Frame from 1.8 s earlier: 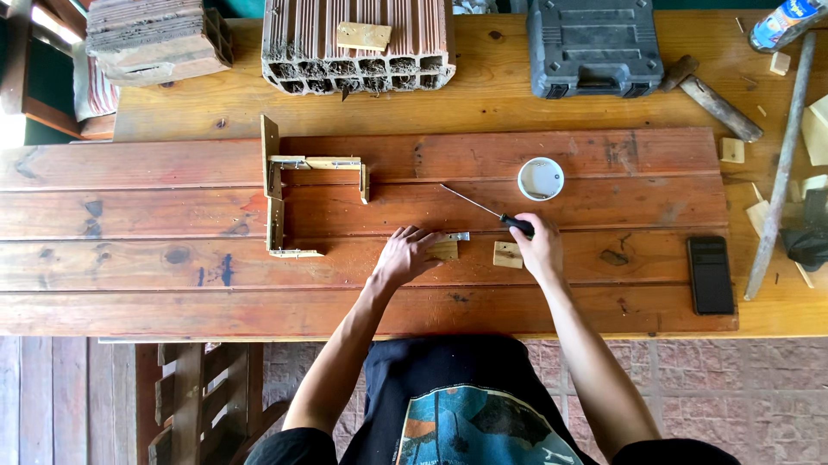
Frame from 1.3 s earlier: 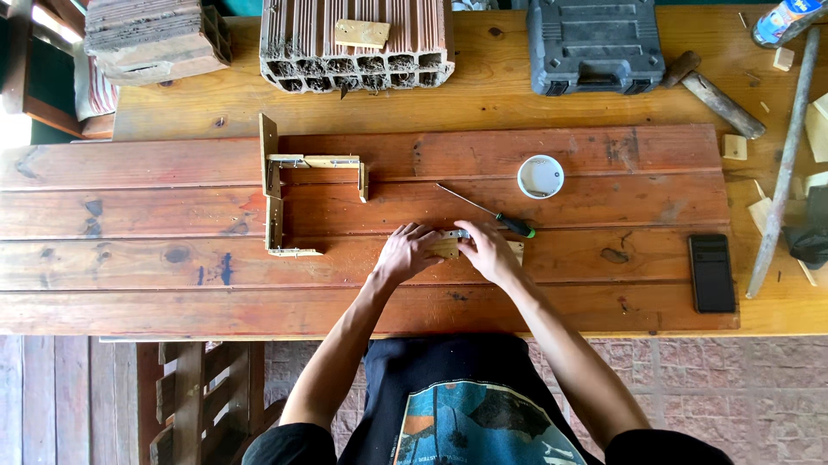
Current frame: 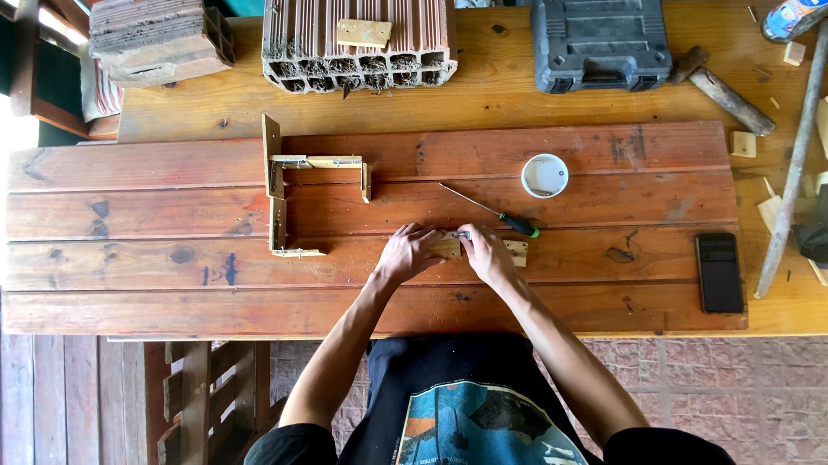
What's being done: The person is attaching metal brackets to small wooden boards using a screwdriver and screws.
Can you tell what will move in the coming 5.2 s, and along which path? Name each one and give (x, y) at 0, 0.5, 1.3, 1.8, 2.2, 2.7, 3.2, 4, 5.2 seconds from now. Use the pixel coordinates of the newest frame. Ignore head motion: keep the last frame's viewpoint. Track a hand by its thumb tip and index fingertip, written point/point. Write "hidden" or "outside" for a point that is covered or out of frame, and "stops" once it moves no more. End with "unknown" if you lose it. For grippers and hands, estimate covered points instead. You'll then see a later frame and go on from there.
screwdriver with black and green handle: (499, 216) (499, 216) (499, 216) (499, 216) (499, 216) (499, 216) (499, 216) (499, 216) (523, 209)
long rectangular wooden board: (435, 247) (438, 244) (439, 244) (440, 244) (449, 243) (446, 261) (446, 265) (448, 269) (444, 262)
metal angle bracket: (458, 234) (460, 234) (460, 234) (462, 234) (460, 228) (450, 227) (451, 226) (454, 228) (443, 224)
left hand: (441, 259)/(442, 236) (443, 261)/(444, 232) (446, 260)/(447, 227) (450, 246)/(448, 228) (452, 236)/(448, 227) (451, 237)/(446, 223) (450, 238)/(451, 222) (449, 236)/(448, 228) (438, 239)/(445, 227)
right hand: (461, 238)/(460, 230) (532, 193)/(535, 187) (527, 186)/(527, 185) (527, 183)/(531, 183) (475, 240)/(474, 239) (459, 237)/(456, 238) (456, 228)/(456, 233) (457, 228)/(457, 225) (539, 220)/(539, 210)

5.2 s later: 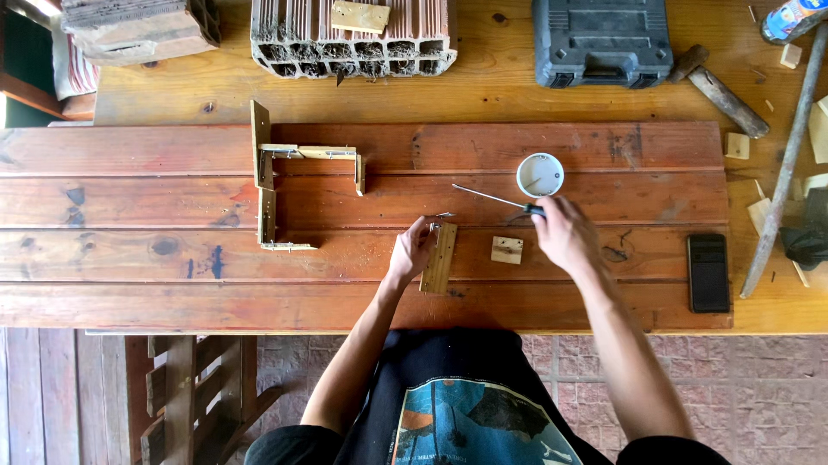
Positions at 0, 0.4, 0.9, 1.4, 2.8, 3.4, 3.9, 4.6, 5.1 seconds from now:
screwdriver with black and green handle: (520, 205) (515, 214) (503, 213) (491, 222) (477, 210) (479, 208) (482, 206) (476, 191) (474, 193)
right hand: (536, 217)/(537, 208) (533, 219)/(526, 206) (523, 213)/(514, 211) (520, 231)/(495, 221) (484, 211)/(485, 198) (496, 210)/(486, 192) (491, 221)/(491, 182) (495, 190)/(490, 169) (477, 180)/(500, 174)

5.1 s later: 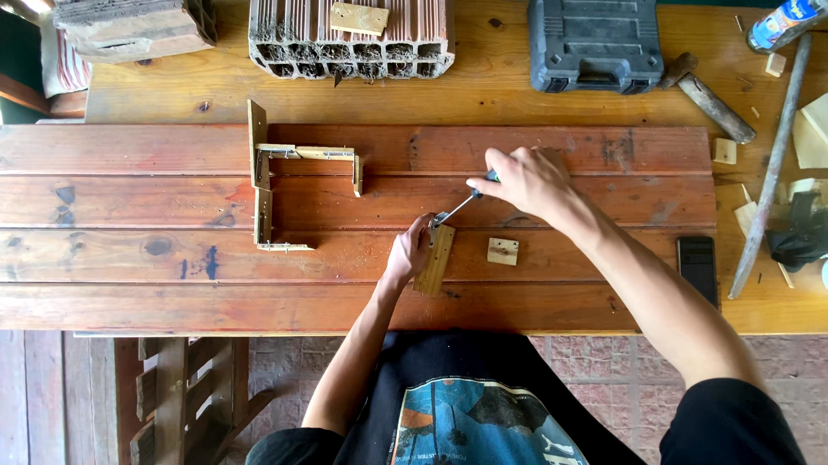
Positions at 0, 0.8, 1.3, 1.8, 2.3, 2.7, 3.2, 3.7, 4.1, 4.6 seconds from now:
screwdriver with black and green handle: (474, 194) (475, 198) (473, 205) (482, 204) (479, 207) (477, 208) (479, 207) (484, 213) (478, 209) (482, 215)
left hand: (427, 233)/(435, 214) (427, 232)/(435, 214) (428, 232)/(436, 216) (440, 241)/(434, 216) stops
right hand: (477, 181)/(499, 176) (481, 205)/(488, 179) (492, 207)/(474, 180) (504, 209)/(497, 189) (502, 210)/(496, 193) (490, 209)/(483, 192) (501, 208)/(486, 188) (491, 237)/(499, 195) (495, 212)/(489, 200) (507, 219)/(492, 205)

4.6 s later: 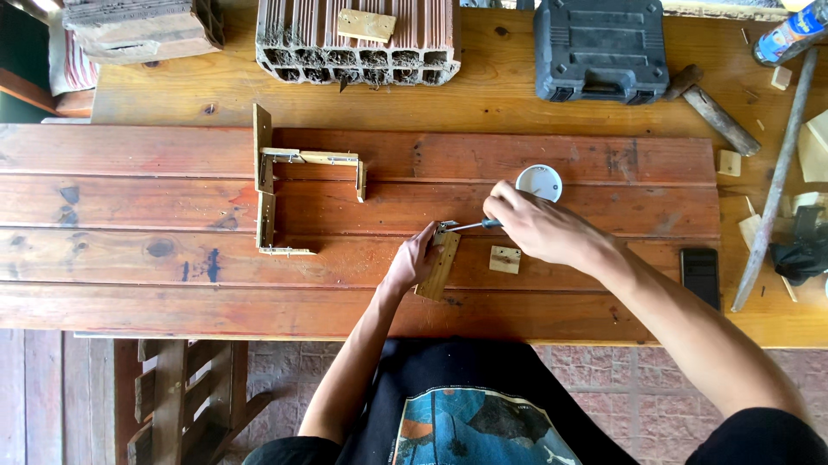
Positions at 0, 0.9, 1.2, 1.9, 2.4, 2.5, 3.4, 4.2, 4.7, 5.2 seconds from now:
right hand: (508, 228)/(494, 214) (487, 220)/(488, 210) (485, 202)/(509, 213) (484, 214)/(491, 207) (504, 226)/(497, 208) (500, 217)/(491, 209) (505, 218)/(497, 211) (516, 234)/(510, 204) (495, 217)/(500, 214) (487, 205)/(507, 213)

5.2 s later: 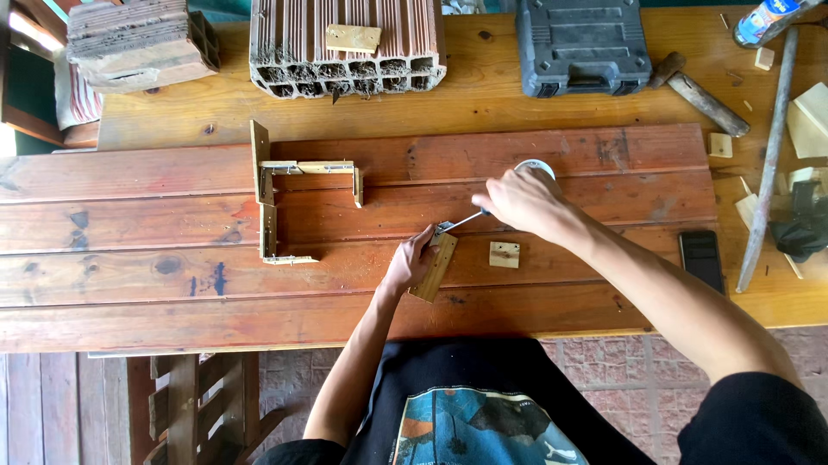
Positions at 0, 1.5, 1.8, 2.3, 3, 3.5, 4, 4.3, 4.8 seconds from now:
screwdriver with black and green handle: (479, 213) (467, 224) (463, 221) (487, 227) (468, 217) (470, 228) (464, 219) (458, 225) (456, 221)
right hand: (481, 201)/(501, 207) (490, 223)/(488, 221) (481, 216)/(485, 222) (491, 245)/(503, 219) (481, 212)/(492, 216) (484, 239)/(475, 212) (474, 215)/(487, 218) (458, 216)/(482, 198) (477, 213)/(477, 213)

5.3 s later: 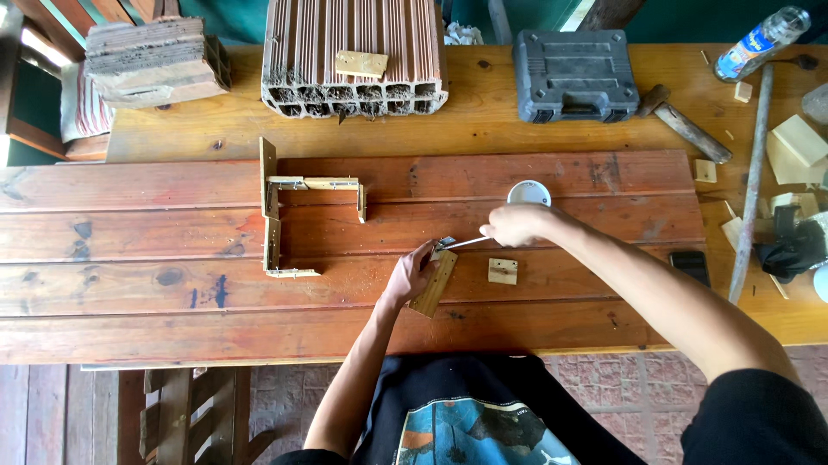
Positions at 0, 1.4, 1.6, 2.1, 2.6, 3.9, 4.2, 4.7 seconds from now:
screwdriver with black and green handle: (483, 238) (500, 229) stops
long rectangular wooden board: (432, 283) (426, 294) (442, 295) (433, 265) (428, 264) (436, 284) stops
metal angle bracket: (442, 244) (456, 262) (460, 261) (458, 265) (453, 262) (449, 277) (448, 277) hidden
small square wooden board: (502, 271) (502, 271) (502, 271) (502, 271) (486, 272) (452, 281) stops
left hand: (438, 263)/(438, 242) (441, 268)/(447, 262) (431, 249)/(433, 249) (454, 288)/(450, 267) (444, 287)/(441, 254) (442, 301)/(440, 265) stops
right hand: (488, 233)/(512, 248) (461, 262)/(457, 255) (471, 255)/(466, 254) (474, 269)/(467, 259) (488, 289)/(492, 260) (452, 297)/(458, 267) stops

